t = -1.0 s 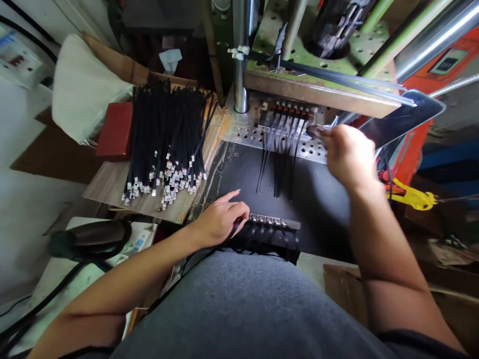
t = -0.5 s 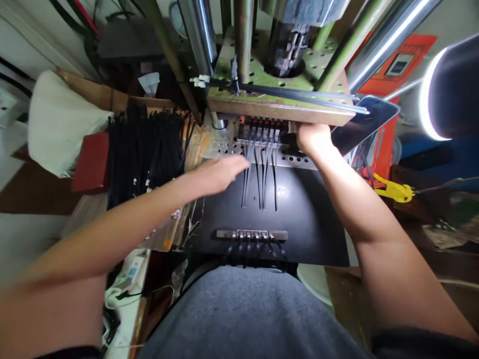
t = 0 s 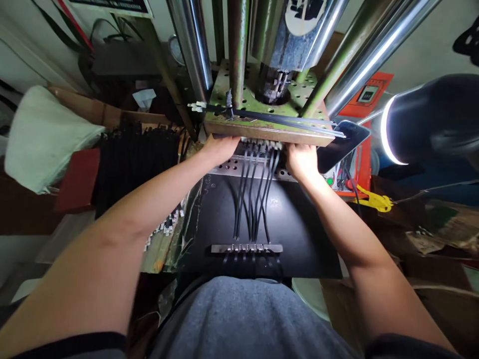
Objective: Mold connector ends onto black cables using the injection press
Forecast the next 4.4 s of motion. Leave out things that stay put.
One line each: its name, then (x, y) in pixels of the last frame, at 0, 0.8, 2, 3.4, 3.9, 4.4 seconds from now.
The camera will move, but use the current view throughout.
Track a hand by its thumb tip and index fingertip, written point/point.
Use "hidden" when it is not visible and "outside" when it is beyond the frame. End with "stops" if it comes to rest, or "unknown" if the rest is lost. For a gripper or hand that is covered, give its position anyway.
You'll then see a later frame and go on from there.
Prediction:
metal fixture bar loaded with black cables: (246, 248) (246, 248) (255, 159) (264, 179) stops
bunch of black cables with molded ends: (255, 179) (276, 174) (260, 179) stops
metal fixture bar: (260, 147) (278, 200) stops
left hand: (236, 144)/(240, 138) (250, 193)/(252, 179) (245, 146)/(250, 142) unknown
right hand: (286, 153)/(280, 148) (291, 186)/(284, 171) (267, 150)/(261, 143) (294, 269)/(289, 269) (329, 196)/(343, 183) (315, 150)/(350, 153)

